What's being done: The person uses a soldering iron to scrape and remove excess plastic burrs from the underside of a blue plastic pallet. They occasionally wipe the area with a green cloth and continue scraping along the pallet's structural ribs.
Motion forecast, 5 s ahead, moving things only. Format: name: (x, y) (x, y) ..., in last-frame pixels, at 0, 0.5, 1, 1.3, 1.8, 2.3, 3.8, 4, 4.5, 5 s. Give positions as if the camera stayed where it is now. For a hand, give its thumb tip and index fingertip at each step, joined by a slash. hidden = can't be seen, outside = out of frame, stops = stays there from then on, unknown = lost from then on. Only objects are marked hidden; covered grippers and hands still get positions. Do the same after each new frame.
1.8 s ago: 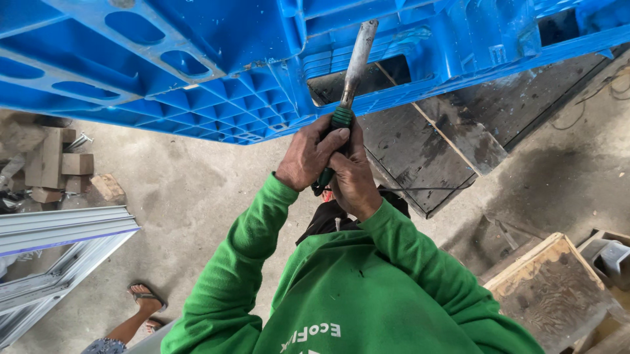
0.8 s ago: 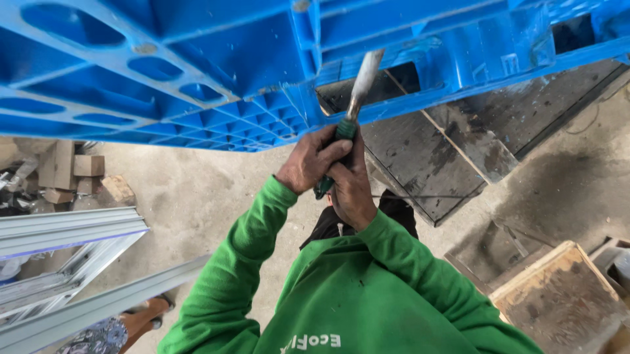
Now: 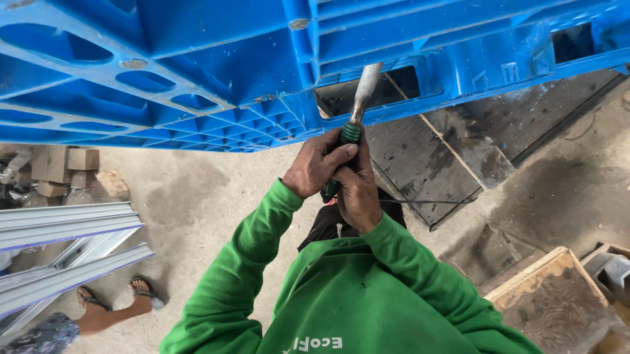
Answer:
soldering iron with green and black handle: (353, 125) (385, 126) (438, 110) (437, 103) (457, 121) (459, 114) (473, 89) (446, 120) (409, 127) (409, 123)
left hand: (354, 149)/(357, 140) (393, 155)/(395, 143) (467, 124)/(462, 124) (469, 115)/(461, 114) (466, 144)/(457, 128) (476, 135)/(482, 107) (512, 94)/(497, 91) (475, 146)/(460, 118) (352, 132)/(325, 115) (348, 142)/(334, 111)
right hand: (335, 173)/(352, 125) (387, 181)/(393, 132) (462, 149)/(447, 106) (464, 139)/(444, 103) (482, 150)/(455, 122) (495, 128)/(454, 144) (518, 84)/(498, 123) (486, 130)/(456, 151) (439, 145)/(396, 139) (436, 147)/(391, 142)

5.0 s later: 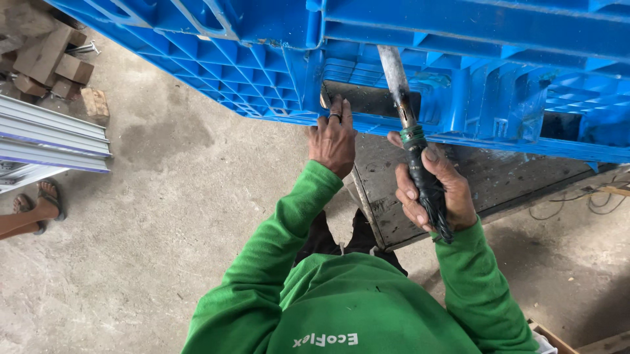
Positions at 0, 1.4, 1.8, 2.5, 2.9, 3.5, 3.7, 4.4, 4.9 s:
soldering iron with green and black handle: (411, 129) (381, 162) (368, 145) (352, 129) (349, 126) (351, 125) (352, 129) (396, 191) (436, 194)
left hand: (344, 134)/(341, 100) (304, 123)/(297, 110) (300, 119)/(287, 103) (300, 122)/(286, 103) (302, 123)/(285, 102) (307, 126)/(293, 102) (308, 128)/(297, 103) (334, 130)/(338, 139) (403, 179)/(399, 181)
right hand: (434, 149)/(391, 136) (384, 190)/(380, 169) (378, 168)/(369, 151) (368, 149)/(355, 134) (362, 146)/(352, 128) (363, 149)/(353, 139) (364, 150)/(353, 145) (384, 220)/(389, 203) (424, 226)/(433, 200)

